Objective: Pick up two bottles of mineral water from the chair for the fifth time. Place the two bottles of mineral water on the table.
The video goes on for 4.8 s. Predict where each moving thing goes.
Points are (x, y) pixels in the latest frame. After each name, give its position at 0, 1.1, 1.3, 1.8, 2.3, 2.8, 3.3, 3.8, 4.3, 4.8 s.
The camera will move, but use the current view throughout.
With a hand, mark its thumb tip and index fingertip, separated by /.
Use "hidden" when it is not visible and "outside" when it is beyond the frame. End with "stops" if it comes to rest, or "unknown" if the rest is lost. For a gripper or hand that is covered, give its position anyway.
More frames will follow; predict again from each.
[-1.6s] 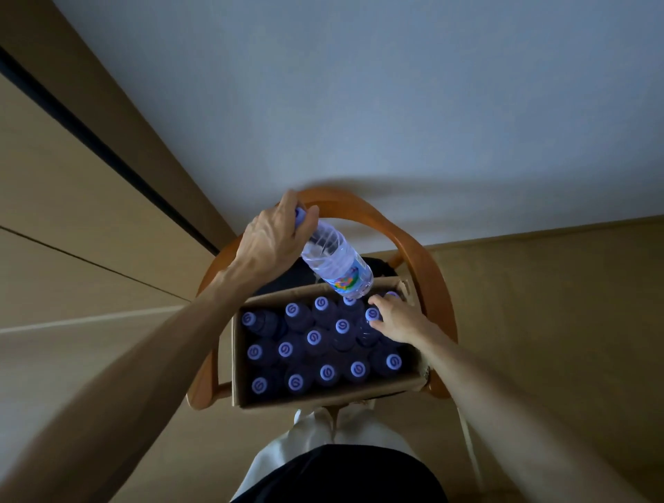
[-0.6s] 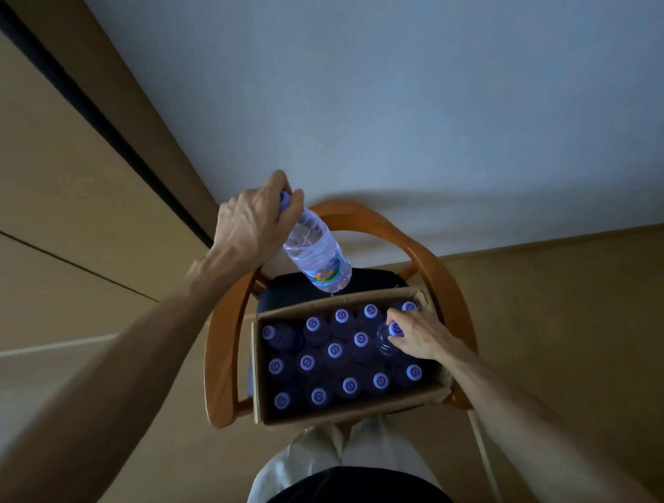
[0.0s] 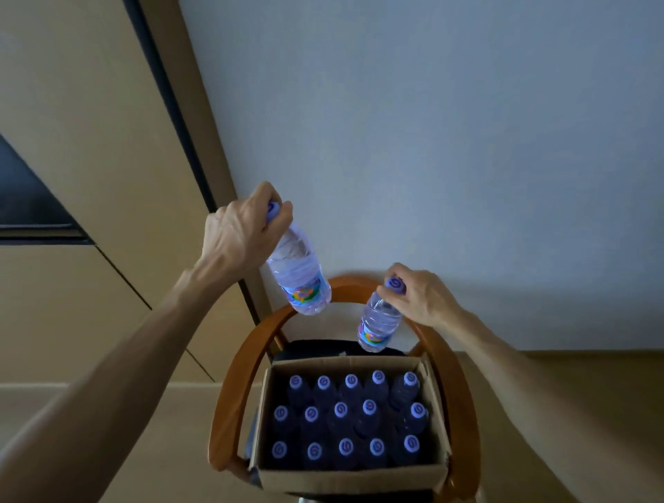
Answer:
clear water bottle with purple cap: (297, 265) outside hidden hidden hidden hidden hidden hidden hidden hidden
clear water bottle with purple cap: (381, 316) outside outside outside outside outside outside outside outside outside
right hand: (381, 291)/(392, 286) outside outside unknown

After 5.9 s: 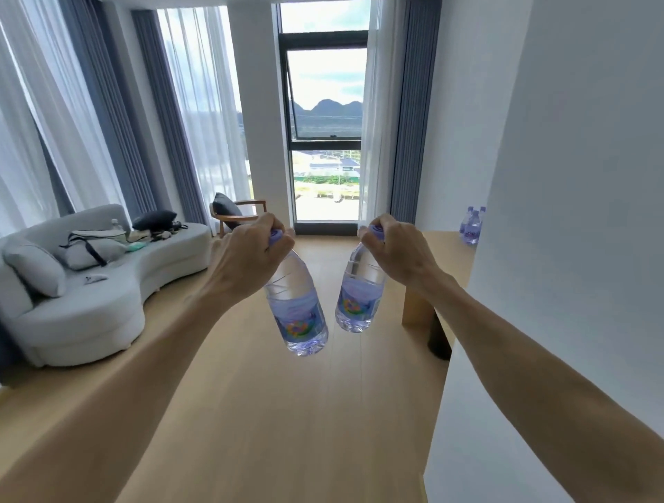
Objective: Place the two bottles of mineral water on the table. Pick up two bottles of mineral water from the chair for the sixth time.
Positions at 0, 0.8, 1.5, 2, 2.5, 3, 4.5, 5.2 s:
clear water bottle with purple cap: (295, 301) (332, 216) (374, 193) (414, 186) (445, 194) (460, 200) (471, 213) (463, 189)
clear water bottle with purple cap: (361, 284) (366, 220) (400, 199) (436, 193) (465, 203) (474, 206) (476, 218) (466, 191)
left hand: (288, 229)/(279, 240) (331, 174)/(326, 179) (376, 167)/(373, 171) (418, 167)/(415, 171) (453, 184)/(449, 186) (475, 202)/(472, 203) (482, 219)/(486, 220) (501, 173)/(501, 173)
right hand: (363, 228)/(372, 234) (367, 182)/(371, 188) (402, 174)/(406, 178) (442, 174)/(445, 177) (473, 191)/(477, 197) (485, 206)/(487, 209) (482, 221)/(489, 221) (493, 191)/(496, 195)

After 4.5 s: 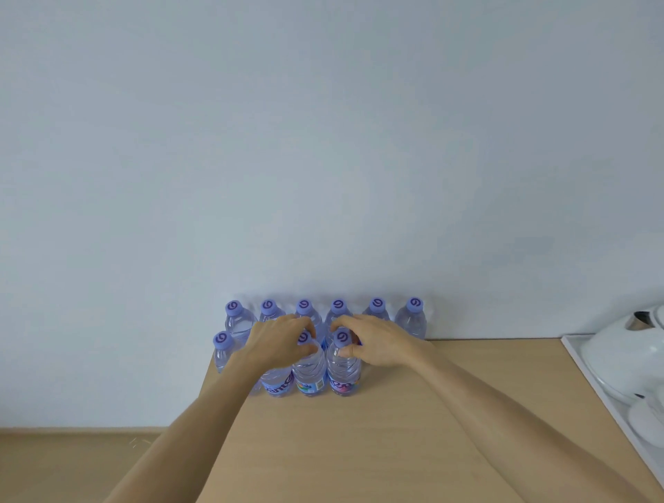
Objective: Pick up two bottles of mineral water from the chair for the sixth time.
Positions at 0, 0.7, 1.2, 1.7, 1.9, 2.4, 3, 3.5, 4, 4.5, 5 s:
clear water bottle with purple cap: (309, 367) (294, 376) hidden hidden hidden hidden hidden hidden hidden hidden hidden
clear water bottle with purple cap: (343, 365) (331, 374) hidden hidden hidden hidden hidden hidden hidden hidden hidden
left hand: (316, 341)/(309, 330) (415, 234)/(414, 235) unknown
right hand: (338, 348)/(333, 329) (461, 304)/(475, 305) unknown

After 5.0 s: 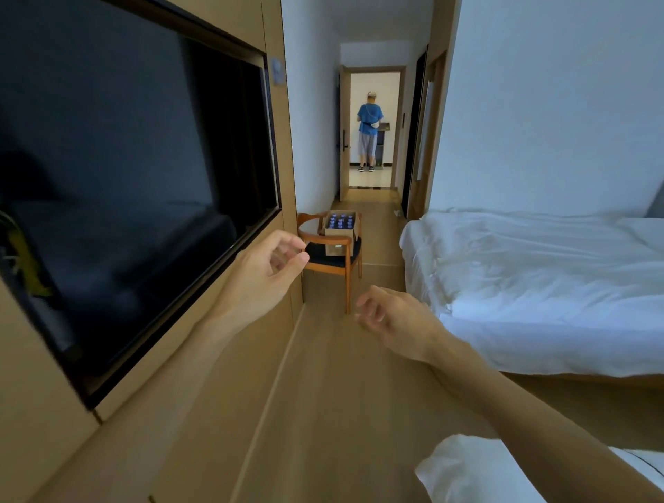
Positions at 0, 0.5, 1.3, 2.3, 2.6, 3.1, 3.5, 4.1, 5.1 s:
left hand: (306, 255)/(306, 248) (319, 192)/(320, 189) (351, 165)/(351, 164) (356, 157)/(357, 156) (355, 160)/(356, 159) (341, 175)/(342, 173) (336, 190)/(336, 192) (339, 205)/(339, 206) (343, 213)/(339, 213)
right hand: (355, 315)/(355, 306) (351, 223)/(353, 222) (370, 178)/(370, 179) (368, 170)/(369, 171) (366, 171)/(367, 172) (352, 181)/(351, 182) (346, 195)/(347, 197) (350, 215)/(345, 217) (349, 213)/(347, 212)

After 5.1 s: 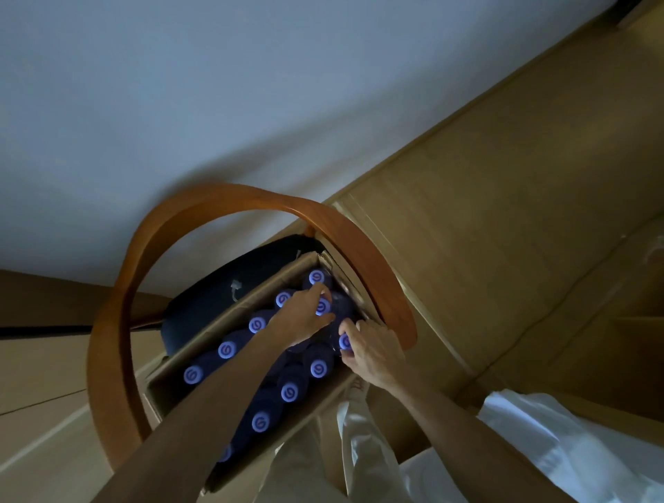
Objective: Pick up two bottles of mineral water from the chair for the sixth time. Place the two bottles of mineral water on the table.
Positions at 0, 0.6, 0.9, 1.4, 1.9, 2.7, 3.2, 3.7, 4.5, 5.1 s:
clear water bottle with purple cap: (330, 311) (257, 299) (103, 333) hidden hidden hidden hidden hidden hidden hidden
clear water bottle with purple cap: (345, 345) (344, 322) (286, 276) hidden hidden hidden hidden hidden hidden hidden
left hand: (333, 315)/(326, 298) (233, 271)/(224, 265) outside unknown
right hand: (339, 351)/(344, 332) (345, 298)/(361, 292) (283, 231)/(308, 224) unknown

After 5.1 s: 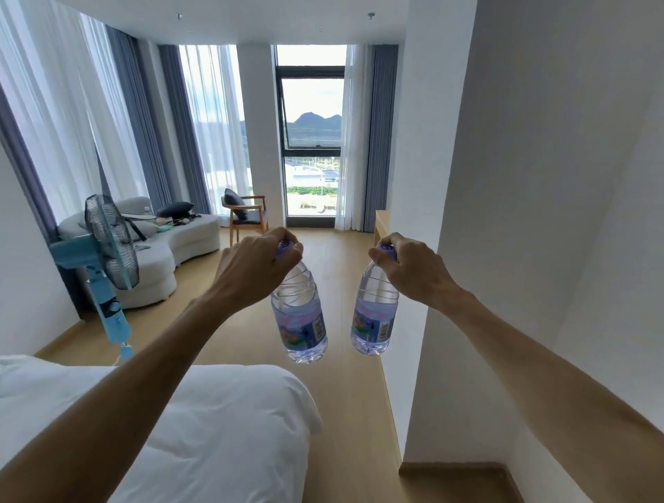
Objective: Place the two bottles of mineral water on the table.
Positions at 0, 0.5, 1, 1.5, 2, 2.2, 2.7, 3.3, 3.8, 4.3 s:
clear water bottle with purple cap: (297, 309) (304, 240) (305, 212) (301, 196) (312, 190) (320, 185) (334, 181) (363, 177) (393, 183) (411, 195)
clear water bottle with purple cap: (376, 304) (349, 242) (337, 214) (326, 199) (335, 194) (340, 189) (352, 186) (379, 183) (406, 190) (418, 199)
left hand: (296, 245)/(291, 246) (303, 203)/(299, 207) (302, 186)/(300, 190) (301, 177)/(299, 180) (312, 174)/(311, 176) (318, 171)/(317, 173) (333, 169)/(333, 171) (366, 167)/(366, 169) (397, 176)/(395, 178) (416, 191)/(417, 193)
right hand: (372, 250)/(380, 251) (347, 209)/(352, 210) (335, 191)/(339, 192) (327, 182)/(330, 185) (335, 179)/(338, 182) (340, 177)/(343, 179) (353, 175)/(355, 177) (384, 173)/(386, 176) (412, 182)/(414, 185) (423, 195)/(424, 196)

